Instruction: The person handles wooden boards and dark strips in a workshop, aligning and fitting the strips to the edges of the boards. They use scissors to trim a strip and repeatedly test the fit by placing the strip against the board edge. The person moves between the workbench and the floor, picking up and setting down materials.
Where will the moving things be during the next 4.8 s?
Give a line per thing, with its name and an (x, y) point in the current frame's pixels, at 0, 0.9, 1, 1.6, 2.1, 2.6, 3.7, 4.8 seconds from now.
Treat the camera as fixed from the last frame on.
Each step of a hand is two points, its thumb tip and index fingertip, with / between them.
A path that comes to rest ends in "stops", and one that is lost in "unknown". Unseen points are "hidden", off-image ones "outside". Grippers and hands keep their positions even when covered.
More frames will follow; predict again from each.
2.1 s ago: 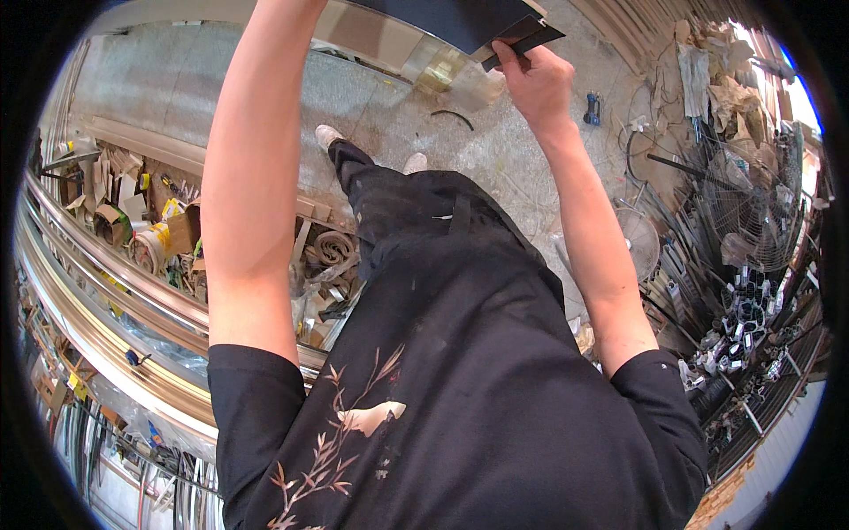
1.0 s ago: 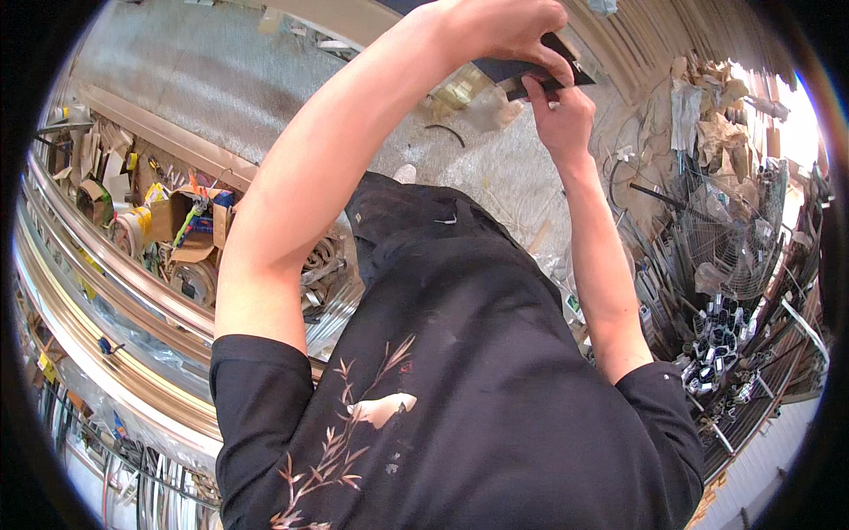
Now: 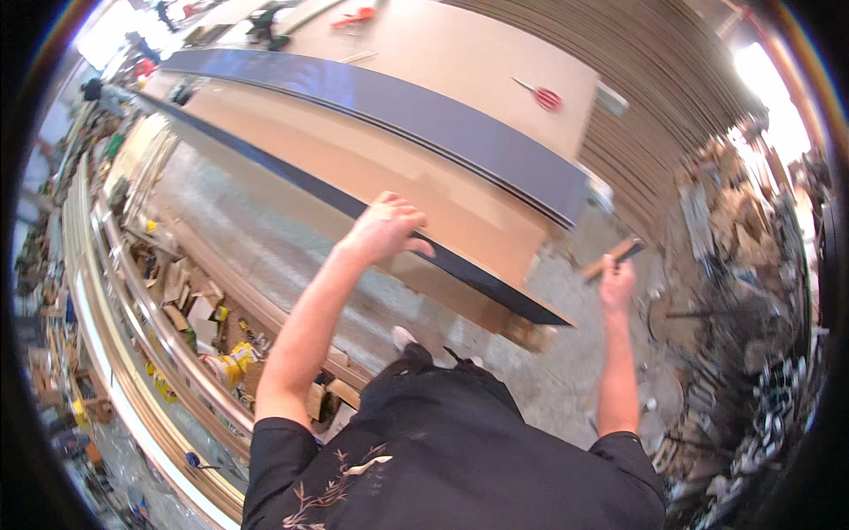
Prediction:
long board with blue patterned face and brown back: (312, 185) (273, 151) (273, 151) (273, 151) (273, 151) (273, 151) (146, 110) (199, 115)
short metal trim offcut: (613, 258) (341, 109) (308, 104) (268, 89) (244, 68) hidden hidden (327, 28)
left hand: (428, 253)/(417, 228) (200, 233)/(205, 233) (198, 269)/(206, 272) (153, 218)/(155, 221) (164, 167)/(168, 169) (144, 107)/(148, 113) (143, 124)/(143, 126) (168, 111)/(171, 112)
right hand: (606, 256)/(608, 264) (316, 111)/(318, 108) (288, 109)/(291, 109) (250, 93)/(255, 90) (219, 72)/(224, 73) (261, 37)/(273, 34) (232, 180)/(244, 178) (259, 173)/(266, 180)

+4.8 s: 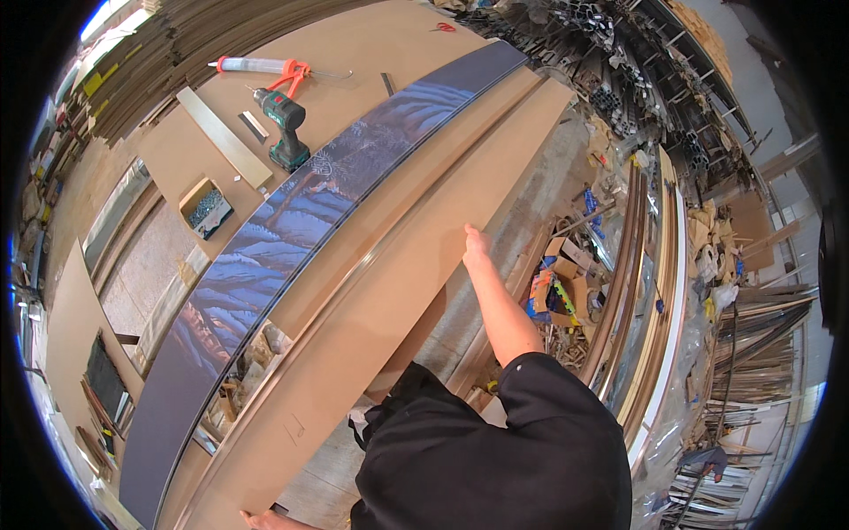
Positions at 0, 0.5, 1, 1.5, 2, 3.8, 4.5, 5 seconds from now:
long board with blue patterned face and brown back: (365, 325) (312, 383) (348, 390) stops
long bronze metal trim strip: (559, 453) (559, 453) (559, 453) (559, 453) (543, 444) hidden hidden (335, 412)
left hand: (241, 501)/(240, 497) (246, 504)/(258, 493) (331, 515)/(340, 504) (520, 472)/(520, 469) (550, 439)/(554, 436) unknown
right hand: (465, 221)/(467, 221) (476, 210)/(467, 215) (356, 222)/(374, 222) (344, 429)/(340, 420) (417, 456)/(409, 451) (343, 511)/(338, 511) (524, 3)/outside (498, 195)/(494, 184)

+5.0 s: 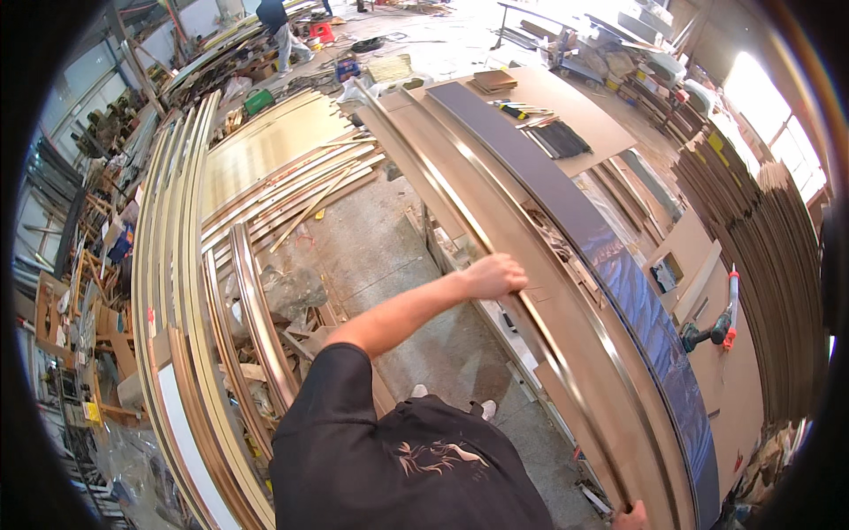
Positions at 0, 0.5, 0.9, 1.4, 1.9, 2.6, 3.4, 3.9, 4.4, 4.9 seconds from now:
long bronze metal trim strip: (541, 331) (541, 359) (545, 363) (562, 391) (542, 355) stops
orange caulking gun: (732, 307) (732, 307) (732, 307) (732, 307) (732, 307) (732, 307) (747, 317) (804, 299) (627, 215) (436, 151)
left hand: (517, 301)/(512, 285) (506, 312)/(497, 294) (505, 305)/(508, 265) (489, 297)/(495, 256) (514, 299)/(522, 274) (576, 420)/(586, 406) (584, 424)/(592, 418) (598, 426)/(601, 413) (556, 294)/(561, 296) (401, 157)/(413, 159)
right hand: (622, 506)/(631, 503) (602, 481)/(606, 484) (596, 468)/(604, 477) (596, 449)/(610, 449) (666, 397)/(669, 401) (705, 347)/(702, 355) (731, 348)/(735, 345) (775, 340)/(782, 331) (650, 347)/(649, 316) (504, 280)/(503, 248)

